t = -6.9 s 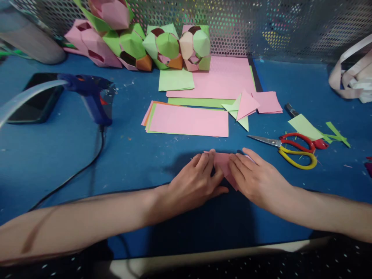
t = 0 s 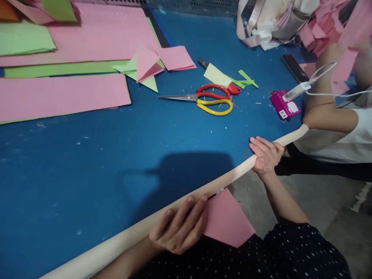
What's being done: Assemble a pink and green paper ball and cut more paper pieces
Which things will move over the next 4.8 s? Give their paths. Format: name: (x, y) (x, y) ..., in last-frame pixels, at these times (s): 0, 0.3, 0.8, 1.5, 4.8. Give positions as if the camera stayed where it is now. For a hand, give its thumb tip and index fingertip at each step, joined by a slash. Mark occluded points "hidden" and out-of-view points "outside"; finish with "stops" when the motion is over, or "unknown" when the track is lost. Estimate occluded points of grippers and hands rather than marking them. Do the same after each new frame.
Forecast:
folded pink paper triangle: (227, 219) (228, 216) (228, 218) (241, 206) (118, 115)
left hand: (198, 217)/(206, 210) (198, 218)/(205, 209) (200, 216)/(205, 209) (220, 215)/(222, 202) (87, 134)/(121, 128)
right hand: (260, 158)/(249, 145) (254, 167)/(252, 150) (238, 181)/(229, 166) (267, 164)/(267, 142) unknown

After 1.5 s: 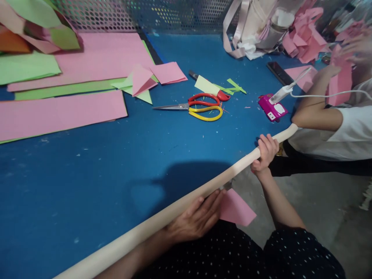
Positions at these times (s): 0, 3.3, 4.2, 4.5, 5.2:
folded pink paper triangle: (235, 208) (113, 129) (114, 126) (113, 130) (113, 133)
left hand: (216, 219)/(217, 206) (86, 147)/(116, 139) (77, 116)/(98, 118) (93, 122)/(102, 128) (76, 118)/(82, 128)

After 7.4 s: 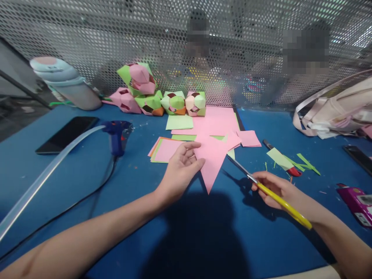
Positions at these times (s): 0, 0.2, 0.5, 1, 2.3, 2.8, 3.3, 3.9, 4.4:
folded pink paper triangle: (211, 161) (212, 163) (213, 165) (214, 167) (214, 168) (215, 168) (214, 169) (217, 176) (220, 181)
red and yellow scissors: (264, 189) (264, 190) (258, 189) (256, 191) (256, 192) (255, 192) (256, 192) (254, 195) (252, 195)
left hand: (206, 159)/(200, 147) (208, 161)/(202, 147) (209, 164)/(203, 149) (212, 167)/(203, 147) (212, 168)/(203, 147) (212, 168)/(203, 147) (213, 169)/(205, 148) (216, 175)/(209, 151) (219, 179)/(212, 154)
right hand: (259, 199)/(251, 180) (255, 200)/(247, 181) (251, 200)/(243, 183) (249, 202)/(241, 184) (249, 201)/(241, 185) (248, 201)/(240, 185) (248, 201)/(241, 186) (247, 207)/(239, 186) (247, 207)/(238, 186)

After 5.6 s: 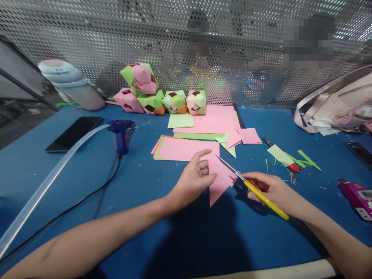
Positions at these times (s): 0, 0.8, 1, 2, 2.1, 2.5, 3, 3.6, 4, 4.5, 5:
folded pink paper triangle: (219, 180) (208, 167) (206, 164) (215, 175) (215, 175) (215, 176) (215, 176) (217, 181) (219, 183) (221, 188) (222, 189)
red and yellow scissors: (251, 186) (248, 202) (257, 187) (255, 189) (255, 189) (255, 190) (254, 190) (253, 192) (253, 193) (251, 193) (251, 190)
small pink paper offcut: hidden (227, 175) (226, 174) (230, 179) (230, 179) (230, 180) (230, 180) (231, 182) hidden hidden hidden
left hand: (219, 175)/(212, 151) (209, 156)/(206, 158) (206, 153)/(200, 156) (216, 163)/(214, 162) (217, 164)/(214, 163) (216, 164)/(214, 164) (216, 164)/(214, 163) (220, 170)/(217, 169) (222, 171)/(218, 172) (225, 175)/(222, 176) (225, 177)/(222, 177)
right hand: (245, 196)/(239, 180) (253, 205)/(237, 189) (257, 197)/(247, 179) (247, 199)/(242, 188) (246, 200)/(242, 188) (247, 201)/(242, 188) (246, 198)/(242, 189) (245, 200)/(240, 189) (244, 202)/(240, 189) (243, 204)/(238, 190) (244, 199)/(240, 187)

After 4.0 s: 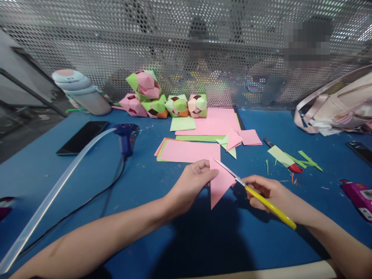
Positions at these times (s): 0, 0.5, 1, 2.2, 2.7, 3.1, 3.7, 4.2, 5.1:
folded pink paper triangle: (220, 183) (222, 188) (223, 189) (206, 163) (219, 151) (232, 140) stops
red and yellow scissors: (253, 192) (251, 192) (252, 190) (237, 204) stops
long pink paper strip: (191, 151) (191, 151) (191, 151) (191, 151) (191, 151) (191, 151) (191, 151) (180, 146) (210, 163)
left hand: (223, 171)/(219, 172) (225, 175)/(223, 176) (226, 177)/(222, 176) (207, 153)/(202, 156) (212, 157)/(211, 158) (210, 157)/(205, 170) (206, 163)/(205, 161) (197, 158)/(198, 160) (214, 186)/(212, 187)
right hand: (245, 201)/(241, 189) (243, 203)/(239, 189) (244, 198)/(240, 187) (256, 168)/(258, 163) (224, 151)/(228, 156) (241, 152)/(237, 153) (232, 170)/(226, 169) (232, 170)/(225, 169) (228, 166)/(228, 172)

